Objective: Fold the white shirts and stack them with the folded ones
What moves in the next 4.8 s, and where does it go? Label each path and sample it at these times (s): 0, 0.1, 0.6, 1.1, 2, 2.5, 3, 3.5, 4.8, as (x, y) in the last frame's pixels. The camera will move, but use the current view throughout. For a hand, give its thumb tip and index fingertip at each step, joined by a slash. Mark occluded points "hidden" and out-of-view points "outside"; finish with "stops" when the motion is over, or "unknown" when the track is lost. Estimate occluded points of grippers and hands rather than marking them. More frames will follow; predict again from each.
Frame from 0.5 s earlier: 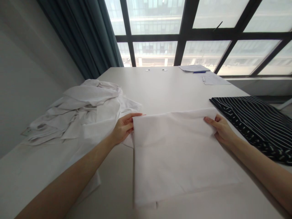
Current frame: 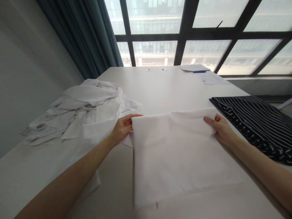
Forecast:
folded white shirt: (181, 155) (181, 155) (181, 155) (181, 155) (181, 155) (181, 155) (181, 156) (180, 157) (183, 167)
left hand: (140, 127)/(142, 117) (139, 127)/(142, 117) (138, 122)/(141, 116) (134, 120)/(136, 122) (138, 117)/(141, 114) (134, 116)/(139, 110) (143, 124)/(143, 115) (144, 125)/(146, 118) (156, 135)/(152, 134)
right hand: (203, 118)/(204, 115) (203, 118)/(204, 115) (203, 118)/(204, 115) (202, 118)/(204, 115) (203, 118)/(205, 116) (202, 118)/(205, 116) (202, 117)/(204, 115) (202, 117)/(209, 104) (196, 125)/(197, 123)

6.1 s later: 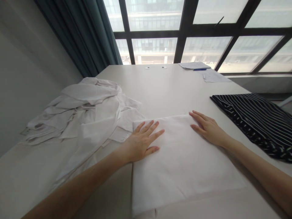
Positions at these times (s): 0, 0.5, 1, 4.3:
folded white shirt: (179, 158) (182, 158) hidden (263, 121)
left hand: (158, 147)/(164, 132) (178, 210)/(181, 163) (148, 139)/(161, 134) (144, 126)/(148, 122)

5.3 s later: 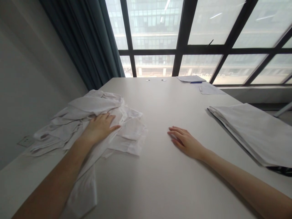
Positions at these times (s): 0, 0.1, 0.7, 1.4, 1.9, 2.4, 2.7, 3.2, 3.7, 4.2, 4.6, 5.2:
loose white collared shirt: (97, 120) (97, 121) (99, 119) (119, 130) (123, 133) (133, 130) (135, 131) (138, 131) (142, 128) (144, 129) (149, 127) (150, 126)
left hand: (118, 123)/(114, 116) (113, 116)/(111, 112) (104, 112)/(102, 110) (159, 151)/(157, 150) (126, 126)/(126, 117) (130, 132)/(132, 129) (124, 131)/(125, 126) (120, 124)/(115, 129) (122, 125)/(120, 128) (132, 131)/(132, 128) (125, 123)/(124, 122) (139, 148)/(138, 145)
right hand: (173, 140)/(168, 134) (174, 140)/(168, 135) (173, 140)/(168, 135) (174, 139)/(168, 136) (179, 133)/(173, 133) (197, 119)/(195, 120) (201, 119)/(194, 117) (190, 123)/(186, 124) (222, 112)/(224, 114) (183, 131)/(180, 131) (227, 114)/(225, 111) (180, 136)/(175, 134)

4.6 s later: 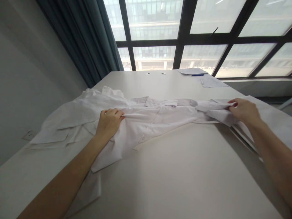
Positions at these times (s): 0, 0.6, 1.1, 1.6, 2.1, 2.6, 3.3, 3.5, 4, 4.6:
loose white collared shirt: (148, 120) (149, 120) (149, 120) (150, 119) (150, 119) (149, 127) (150, 129) (151, 130) stops
left hand: (124, 116)/(123, 115) (138, 141)/(137, 138) (138, 119)/(134, 122) (141, 128)/(141, 127) (142, 122)/(139, 125) (134, 124)/(133, 123) (116, 124)/(116, 124) (116, 135)/(118, 131) (132, 154)/(133, 155) (123, 153)/(131, 153)
right hand: (228, 107)/(226, 104) (179, 129)/(175, 127) (187, 115)/(184, 113) (178, 124)/(174, 125) (189, 116)/(186, 116) (186, 116)/(185, 117) (199, 111)/(199, 111) (202, 118)/(200, 116) (187, 151)/(181, 152) (196, 140)/(196, 141)

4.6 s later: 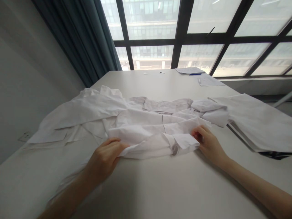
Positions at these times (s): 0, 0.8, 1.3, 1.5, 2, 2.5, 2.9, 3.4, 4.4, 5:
loose white collared shirt: (151, 128) (152, 130) (153, 139) (153, 142) (154, 142) (154, 138) (154, 139) (154, 139) (154, 133) (154, 132)
left hand: (122, 150)/(130, 151) (110, 147)/(118, 142) (119, 177)/(118, 173) (110, 148)/(115, 155) (114, 139)/(110, 135) (106, 133)/(105, 132) (111, 138)/(112, 136) (115, 144)/(118, 136) (109, 136)/(111, 126) (107, 134)/(110, 125)
right hand: (193, 137)/(193, 138) (196, 138)/(193, 139) (212, 160)/(209, 170) (200, 132)/(204, 143) (200, 128)/(204, 127) (212, 119)/(218, 119) (201, 127)/(206, 127) (207, 124)/(209, 122) (208, 123)/(210, 116) (203, 126)/(206, 119)

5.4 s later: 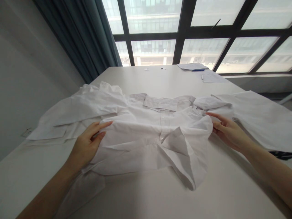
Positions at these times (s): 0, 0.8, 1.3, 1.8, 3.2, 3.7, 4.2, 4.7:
left hand: (105, 131)/(110, 123) (105, 131)/(109, 121) (106, 130)/(108, 123) (113, 139)/(117, 136) (124, 187)/(142, 173) (126, 163)/(141, 150) (131, 164)/(145, 152) (132, 153)/(127, 170)
right hand: (210, 120)/(206, 114) (221, 118)/(221, 109) (214, 120)/(213, 115) (209, 128)/(204, 122) (191, 204)/(168, 175) (192, 148)/(186, 145) (193, 138)/(196, 148) (191, 151)/(182, 147)

